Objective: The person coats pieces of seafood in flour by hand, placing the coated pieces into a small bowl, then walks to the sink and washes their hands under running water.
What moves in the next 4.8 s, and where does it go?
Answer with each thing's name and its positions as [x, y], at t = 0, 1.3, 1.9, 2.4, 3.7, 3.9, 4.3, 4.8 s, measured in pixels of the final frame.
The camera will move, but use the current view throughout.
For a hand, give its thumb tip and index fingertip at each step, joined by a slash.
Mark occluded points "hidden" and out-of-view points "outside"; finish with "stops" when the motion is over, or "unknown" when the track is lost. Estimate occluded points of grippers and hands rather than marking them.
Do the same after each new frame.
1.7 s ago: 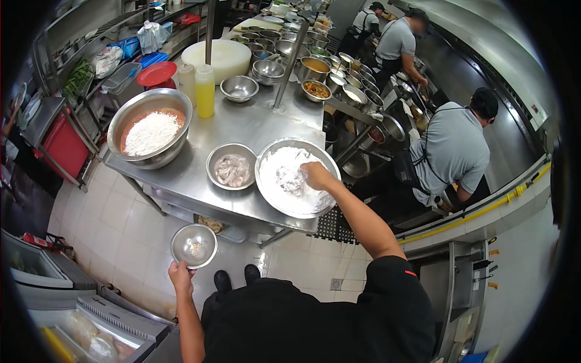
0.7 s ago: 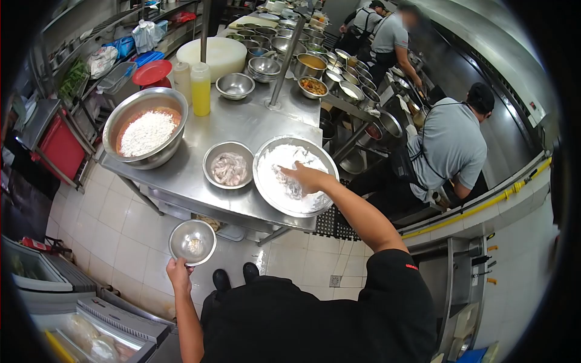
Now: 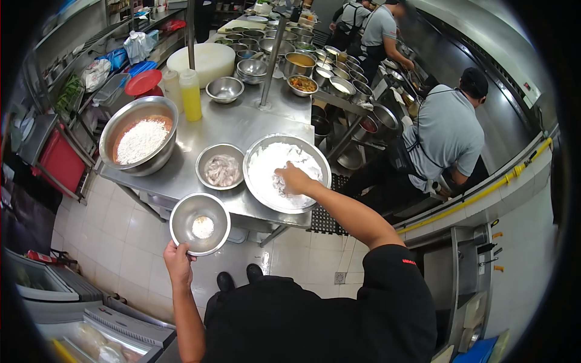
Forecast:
small round steel bowl: [200, 224] [250, 167] [223, 176] [251, 168] [172, 227] [168, 234] [165, 242] [165, 247]
handful of seafood pieces: [284, 181] [250, 170] [224, 179] [249, 172] [175, 229] [170, 236] [168, 242] [167, 248]
left hand: [186, 243]/[187, 239] [231, 177]/[235, 175] [204, 192]/[207, 188] [232, 179]/[236, 178] [160, 247]/[161, 242] [157, 254]/[158, 248] [156, 262]/[157, 257] [157, 267]/[158, 261]
right hand: [285, 190]/[279, 171] [285, 157]/[281, 144] [289, 182]/[283, 176] [288, 148]/[287, 138] [277, 178]/[271, 171] [279, 173]/[273, 170] [276, 165]/[273, 154] [228, 173]/[209, 170]

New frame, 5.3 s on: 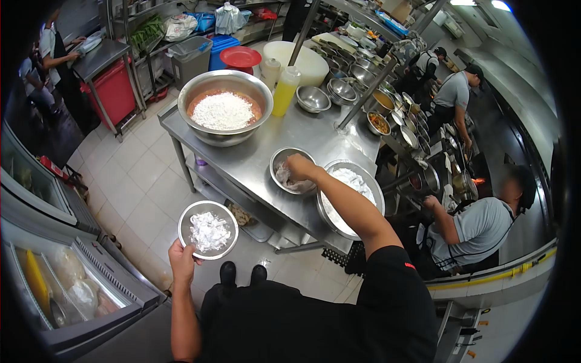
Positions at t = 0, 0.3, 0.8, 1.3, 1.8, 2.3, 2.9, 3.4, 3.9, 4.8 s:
small round steel bowl: [208, 231] [209, 230] [214, 233] [216, 234] [224, 229] [231, 228] [235, 227] [232, 230] [238, 233] [236, 235]
handful of seafood pieces: [209, 231] [210, 231] [216, 234] [217, 235] [225, 232] [233, 230] [236, 229] [234, 231] [239, 236] [237, 237]
handful of seafood pieces: [288, 172] [291, 166] [297, 162] [314, 139] [380, 142] [346, 203] [343, 203] [345, 207] [349, 205] [342, 207]
left hand: [193, 246]/[195, 240] [193, 246]/[195, 241] [197, 248]/[200, 242] [198, 248]/[201, 243] [206, 242]/[209, 238] [212, 240]/[214, 234] [214, 238]/[217, 234] [213, 242]/[216, 237] [219, 245]/[222, 240] unknown
right hand: [295, 175]/[287, 170] [300, 166]/[296, 158] [302, 163]/[302, 154] [317, 146]/[316, 138] [384, 151]/[383, 142] [352, 205]/[352, 189] [341, 186]/[347, 178] [338, 208]/[344, 191] [355, 197]/[362, 183] [341, 209]/[348, 194]

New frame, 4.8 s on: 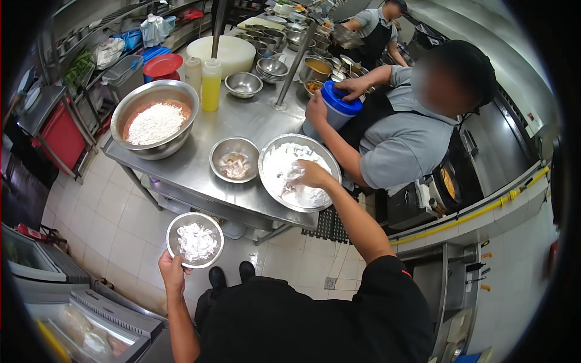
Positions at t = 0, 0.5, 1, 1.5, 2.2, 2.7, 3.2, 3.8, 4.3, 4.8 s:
small round steel bowl: [195, 240] [194, 241] [195, 238] [197, 238] [197, 241] [196, 242] [196, 243] [199, 243] [199, 242] [222, 205]
handful of seafood pieces: [197, 241] [196, 242] [197, 240] [199, 240] [198, 242] [198, 244] [198, 245] [201, 245] [201, 244] [224, 207]
handful of seafood pieces: [294, 181] [304, 179] [293, 171] [295, 175] [297, 179] [291, 176] [288, 179] [294, 170] [290, 169] [305, 159]
right hand: [294, 184]/[297, 167] [304, 177]/[305, 154] [300, 168]/[304, 152] [295, 181]/[291, 165] [303, 191]/[305, 174] [287, 181]/[286, 160] [290, 193]/[278, 167] [303, 176]/[298, 158] [304, 175]/[292, 160] [311, 167]/[309, 153]

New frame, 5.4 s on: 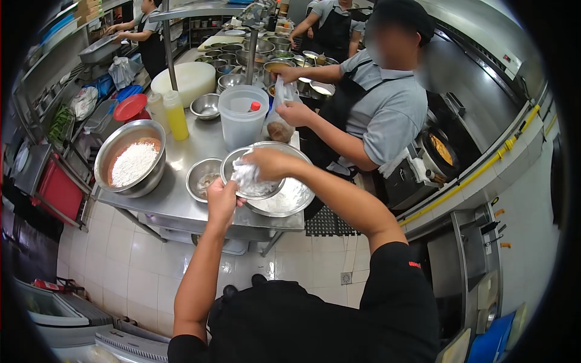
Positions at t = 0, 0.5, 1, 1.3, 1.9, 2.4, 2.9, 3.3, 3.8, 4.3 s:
small round steel bowl: [253, 173] [211, 187] [171, 226] [173, 242] [177, 257] [181, 255] [214, 254] [311, 275] [388, 291] [405, 287]
handful of seafood pieces: [245, 171] [212, 187] [173, 227] [175, 243] [177, 257] [182, 255] [216, 253] [312, 273] [389, 291] [406, 288]
white clump of flour: hidden hidden hidden hidden hidden [265, 193] [283, 172] [400, 245] [376, 358] hidden
left hand: [235, 185]/[238, 183] [194, 205]/[195, 199] [159, 248]/[159, 241] [164, 263]/[163, 257] [167, 276]/[167, 270] [170, 276]/[170, 270] [193, 269]/[196, 262] [296, 271]/[302, 259] [391, 277]/[387, 275] [404, 274]/[404, 274]
right hand: [262, 177]/[245, 162] [270, 173]/[268, 160] [259, 193]/[254, 178] [263, 185]/[258, 179] [279, 196]/[272, 189] [270, 192]/[263, 186] [281, 177]/[280, 172] [405, 244]/[403, 239] [377, 356]/[380, 356] [372, 362]/outside

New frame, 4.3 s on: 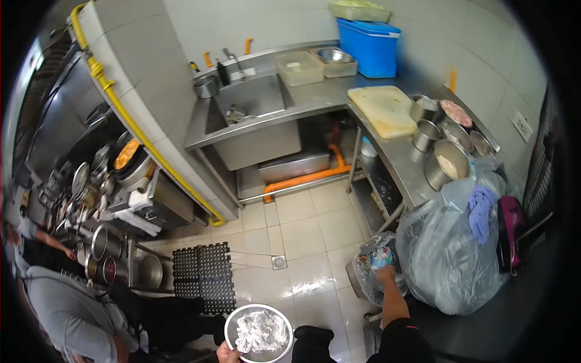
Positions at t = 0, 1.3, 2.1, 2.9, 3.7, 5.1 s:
small round steel bowl: [259, 334] hidden outside outside outside outside
handful of seafood pieces: [261, 331] hidden outside outside outside outside

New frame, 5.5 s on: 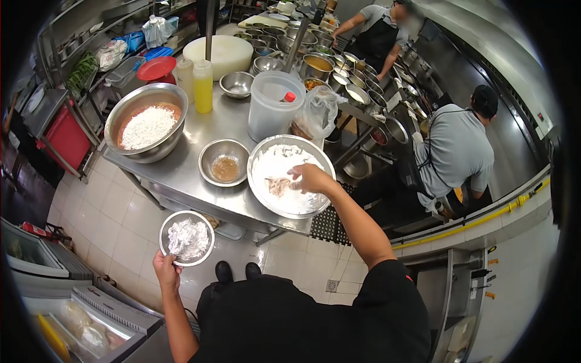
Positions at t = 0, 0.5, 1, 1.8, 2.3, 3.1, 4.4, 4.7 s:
small round steel bowl: [187, 239] [188, 244] [185, 246] [191, 242] [191, 245] [193, 241] [224, 227] [226, 237]
handful of seafood pieces: [278, 185] [280, 187] [279, 177] [282, 172] [278, 180] [276, 181] [233, 204] [225, 236]
left hand: [173, 255]/[172, 249] [175, 261]/[175, 255] [173, 263]/[173, 257] [177, 259]/[177, 253] [179, 261]/[178, 256] [179, 259]/[179, 253] [209, 248]/[209, 242] [213, 259]/[212, 253]
right hand: [292, 191]/[291, 176] [277, 187]/[283, 172] [280, 175]/[275, 166] [287, 174]/[283, 166] [280, 186]/[274, 170] [277, 182]/[275, 174] [247, 210]/[231, 200] [285, 180]/[279, 178]

